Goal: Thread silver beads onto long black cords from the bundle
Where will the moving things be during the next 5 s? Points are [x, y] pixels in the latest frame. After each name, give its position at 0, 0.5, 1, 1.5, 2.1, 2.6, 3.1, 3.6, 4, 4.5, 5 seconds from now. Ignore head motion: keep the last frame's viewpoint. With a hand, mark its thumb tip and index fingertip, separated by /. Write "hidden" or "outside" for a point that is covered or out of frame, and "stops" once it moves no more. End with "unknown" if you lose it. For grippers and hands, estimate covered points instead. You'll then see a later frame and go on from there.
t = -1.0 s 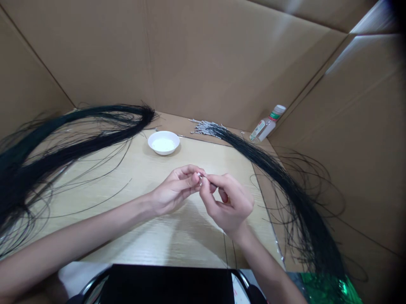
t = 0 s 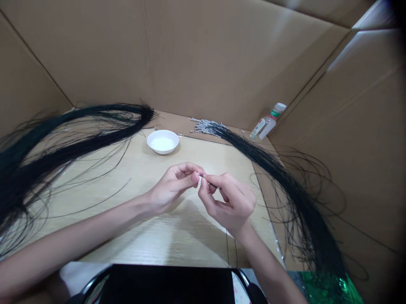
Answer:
long black cord: [226, 233] [227, 233] [227, 234] [227, 234] [225, 231] [218, 228] [221, 229] [220, 229] [221, 229] [216, 216] [200, 213]
small silver bead: [199, 174] [200, 176] [200, 175] [197, 173] [201, 170] [196, 166] [198, 168] [199, 168] [200, 170] [197, 169] [191, 182]
left hand: [203, 175]/[204, 175] [203, 176]/[203, 175] [203, 176]/[202, 175] [202, 175]/[201, 173] [202, 172]/[203, 169] [197, 164]/[200, 167] [199, 166]/[202, 169] [200, 166]/[202, 168] [201, 168]/[204, 170] [197, 168]/[197, 171] [185, 157]/[186, 162]
right hand: [206, 178]/[203, 186] [205, 179]/[204, 186] [205, 179]/[204, 186] [205, 179]/[203, 185] [205, 175]/[201, 179] [209, 174]/[204, 182] [206, 174]/[203, 181] [205, 174]/[202, 183] [204, 175]/[201, 181] [199, 169]/[197, 174] [191, 180]/[192, 183]

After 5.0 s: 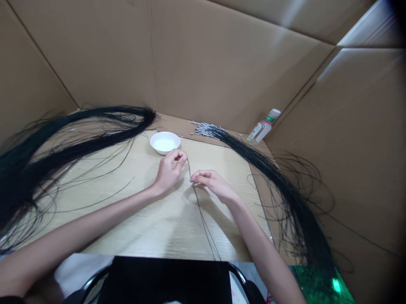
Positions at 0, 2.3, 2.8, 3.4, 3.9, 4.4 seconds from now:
long black cord: [200, 209] [223, 190] [357, 212] [287, 184] [280, 180] [280, 186]
right hand: [192, 178]/[192, 182] [227, 143]/[222, 152] unknown

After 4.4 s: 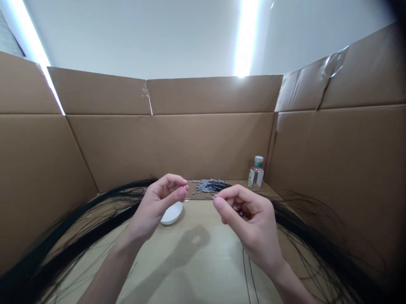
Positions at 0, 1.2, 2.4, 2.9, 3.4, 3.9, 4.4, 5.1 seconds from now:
long black cord: [244, 253] [246, 288] [249, 286] stops
small silver bead: [187, 187] [196, 209] [198, 210] stops
left hand: [186, 190]/[186, 186] [196, 210]/[194, 197] [198, 211]/[195, 197] [199, 211]/[196, 197] stops
right hand: [215, 199]/[215, 209] [208, 217]/[207, 225] [210, 214]/[204, 217] [210, 216]/[202, 216] [208, 212]/[203, 215] [210, 213]/[206, 218] [209, 214]/[204, 216] [209, 213]/[204, 214]

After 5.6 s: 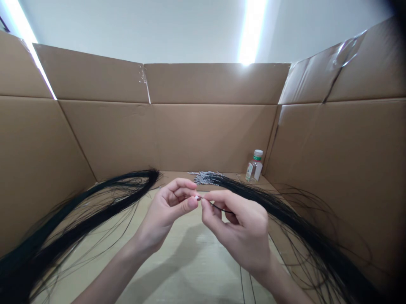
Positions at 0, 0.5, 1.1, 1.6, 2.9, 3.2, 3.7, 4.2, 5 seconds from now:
long black cord: [240, 271] [239, 263] [236, 256] [232, 266] [235, 265] [234, 264] [226, 263] [219, 252] [219, 251]
left hand: [198, 200]/[193, 189] [198, 198]/[192, 190] [197, 198]/[193, 190] [198, 202]/[196, 194] [198, 201]/[195, 192] [199, 201]/[194, 192] [196, 195]/[186, 191] stops
right hand: [206, 202]/[202, 205] [205, 201]/[201, 205] [202, 200]/[202, 205] [203, 201]/[202, 206] [205, 201]/[202, 208] [203, 203]/[199, 204] [201, 198]/[199, 203] [208, 202]/[209, 216] [209, 203]/[212, 218]

